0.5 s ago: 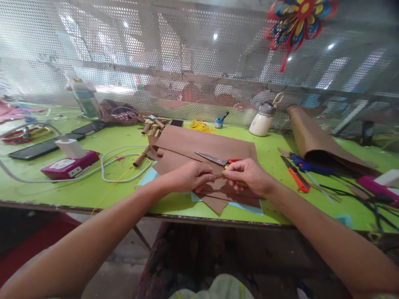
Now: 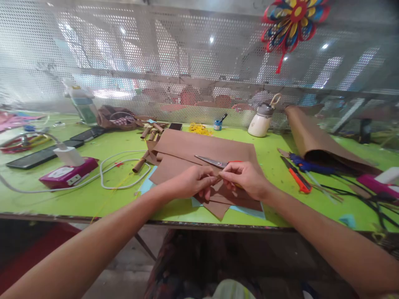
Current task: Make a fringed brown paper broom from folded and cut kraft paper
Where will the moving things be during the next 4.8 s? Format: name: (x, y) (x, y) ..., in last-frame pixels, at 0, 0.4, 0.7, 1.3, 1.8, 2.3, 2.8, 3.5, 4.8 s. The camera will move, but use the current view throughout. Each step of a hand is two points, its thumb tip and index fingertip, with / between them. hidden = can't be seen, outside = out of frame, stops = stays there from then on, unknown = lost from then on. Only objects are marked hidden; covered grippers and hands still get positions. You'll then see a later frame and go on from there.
small folded brown paper piece: (217, 181) (218, 177) (219, 173) (224, 173) (212, 173) (214, 187) (217, 187) (219, 188) (218, 191)
left hand: (221, 178)/(215, 187) (219, 179)/(213, 188) (216, 177)/(214, 185) (220, 183)/(221, 187) (208, 164)/(208, 167) (211, 189)/(211, 192) (212, 189)/(214, 191) (213, 189)/(212, 192) (206, 193)/(206, 195)
right hand: (223, 174)/(225, 180) (227, 167)/(227, 174) (235, 164)/(227, 161) (224, 184)/(220, 183) (223, 181)/(222, 184) (218, 191)/(216, 192) (223, 189)/(220, 192) (225, 191)/(227, 194) (233, 199)/(232, 202)

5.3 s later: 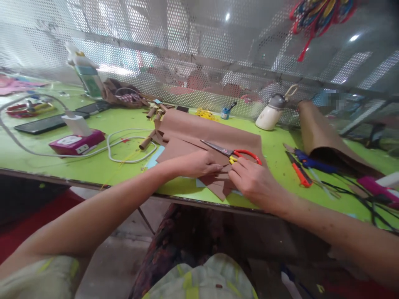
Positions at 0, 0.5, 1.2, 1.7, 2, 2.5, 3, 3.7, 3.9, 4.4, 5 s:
small folded brown paper piece: (225, 168) (215, 146) (219, 151) (219, 154) (219, 153) (219, 150) (219, 141) (224, 141) (222, 143) (217, 149) (201, 139)
left hand: (225, 169)/(213, 178) (219, 148)/(216, 155) (217, 152)/(217, 160) (219, 155)/(219, 162) (221, 155)/(219, 163) (217, 153)/(213, 164) (211, 148)/(214, 151) (210, 153)/(216, 150) (209, 153)/(211, 154) (212, 158)/(216, 153) (200, 140)/(199, 147)
right hand: (235, 177)/(236, 182) (224, 149)/(220, 138) (224, 145)/(221, 149) (223, 147)/(221, 152) (223, 148)/(222, 153) (226, 145)/(223, 149) (233, 142)/(226, 134) (233, 141)/(228, 132) (236, 137)/(229, 138) (225, 143)/(219, 146) (223, 155)/(222, 154)

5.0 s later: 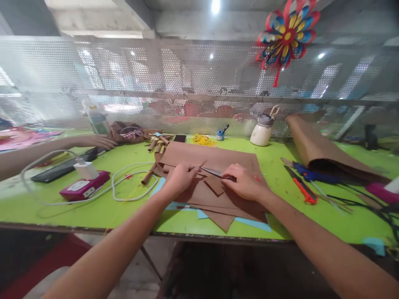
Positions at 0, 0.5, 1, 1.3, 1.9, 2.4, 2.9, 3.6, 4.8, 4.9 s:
scissors with red and yellow handles: (225, 176) (225, 176) (225, 176) (225, 176) (229, 176) (233, 170) (223, 175) stops
small folded brown paper piece: (201, 167) (203, 173) (208, 179) (210, 175) (198, 166) (200, 167) hidden hidden hidden hidden
small brown paper rectangle: (214, 184) (220, 181) (254, 146) (248, 155) (239, 168) (244, 163) (234, 167) (225, 170) (225, 184) (225, 184)
left hand: (199, 169)/(200, 175) (203, 173)/(201, 174) (204, 179)/(205, 180) (206, 179)/(208, 178) (194, 170)/(194, 169) (196, 172)/(195, 171) (200, 174)/(198, 173) (217, 159)/(215, 173) (221, 174)/(217, 172) (222, 175)/(217, 172)
right hand: (224, 181)/(223, 180) (222, 182)/(223, 187) (256, 152)/(252, 148) (234, 175)/(234, 179) (240, 183)/(241, 179) (242, 177)/(243, 176) (231, 182)/(235, 181) (231, 173)/(226, 169) stops

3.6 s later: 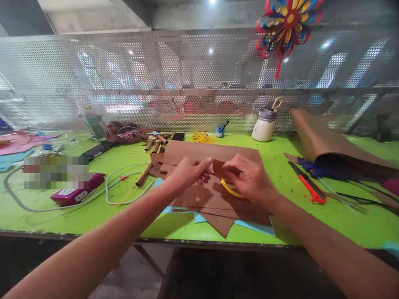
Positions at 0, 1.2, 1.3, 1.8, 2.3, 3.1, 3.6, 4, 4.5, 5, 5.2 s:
small brown paper rectangle: (221, 169) (223, 185) (223, 185) (227, 188) (224, 193) (225, 193) (225, 193) (225, 191) (226, 191) (228, 187) (228, 186)
left hand: (213, 158)/(212, 173) (218, 175)/(214, 172) (218, 175)/(214, 173) (218, 175)/(217, 175) (222, 177)/(221, 190) (222, 177)/(215, 191) (221, 178)/(214, 190) (222, 178)/(218, 189) (222, 182)/(221, 190) stops
right hand: (229, 173)/(223, 169) (227, 174)/(226, 168) (227, 175)/(225, 168) (230, 174)/(229, 171) (227, 178)/(226, 176) (225, 175)/(225, 178) (225, 173)/(225, 178) (223, 174)/(225, 178) (227, 172)/(226, 176) (231, 167)/(229, 174) (231, 166)/(230, 174)

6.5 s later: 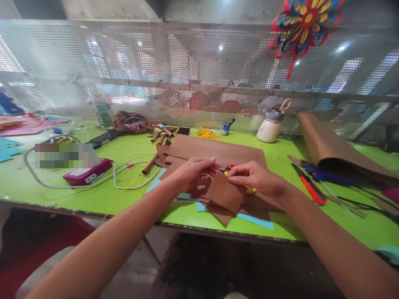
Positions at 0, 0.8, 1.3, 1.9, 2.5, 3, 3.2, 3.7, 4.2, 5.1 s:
small brown paper rectangle: (226, 192) (223, 175) (226, 180) (222, 183) (223, 183) (223, 182) (224, 184) (224, 186) (225, 185) (229, 186)
left hand: (219, 165)/(222, 169) (222, 171)/(220, 167) (221, 172)/(222, 167) (224, 173)/(223, 180) (222, 172)/(224, 176) (223, 173)/(222, 178) (225, 175)/(224, 179) (223, 176)/(222, 182) (224, 176)/(221, 181) (222, 177)/(216, 185)
right hand: (230, 180)/(229, 184) (230, 171)/(228, 168) (232, 172)/(229, 170) (228, 177)/(224, 170) (228, 170)/(228, 173) (228, 170)/(227, 173) (227, 172)/(227, 176) (228, 173)/(230, 181) (230, 169)/(226, 172) (230, 169)/(234, 177)

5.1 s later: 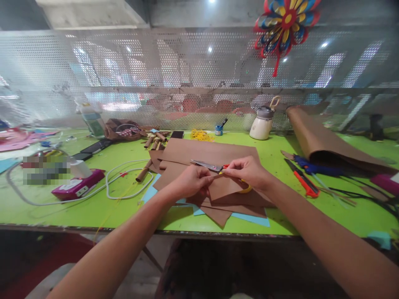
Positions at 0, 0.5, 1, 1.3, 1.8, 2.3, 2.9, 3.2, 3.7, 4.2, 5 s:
small brown paper rectangle: (224, 187) (224, 178) (219, 180) (223, 193) (217, 181) (215, 181) (216, 184) (216, 183) (218, 180) (218, 181) (220, 179)
left hand: (216, 179)/(211, 187) (216, 176)/(212, 183) (223, 191)/(225, 197) (218, 175)/(220, 178) (215, 173)/(210, 172) (213, 166)/(215, 175) (217, 175)/(218, 182) (216, 173)/(218, 179) (217, 175)/(219, 175) (216, 174)/(217, 179) (214, 173)/(211, 180)
right hand: (223, 171)/(228, 177) (233, 159)/(233, 165) (229, 178)/(222, 179) (221, 184)/(226, 193) (223, 174)/(220, 172) (222, 175)/(217, 173) (220, 177)/(216, 175) (220, 177)/(219, 175) (222, 173)/(220, 173) (222, 173)/(221, 174) (226, 164)/(227, 172)

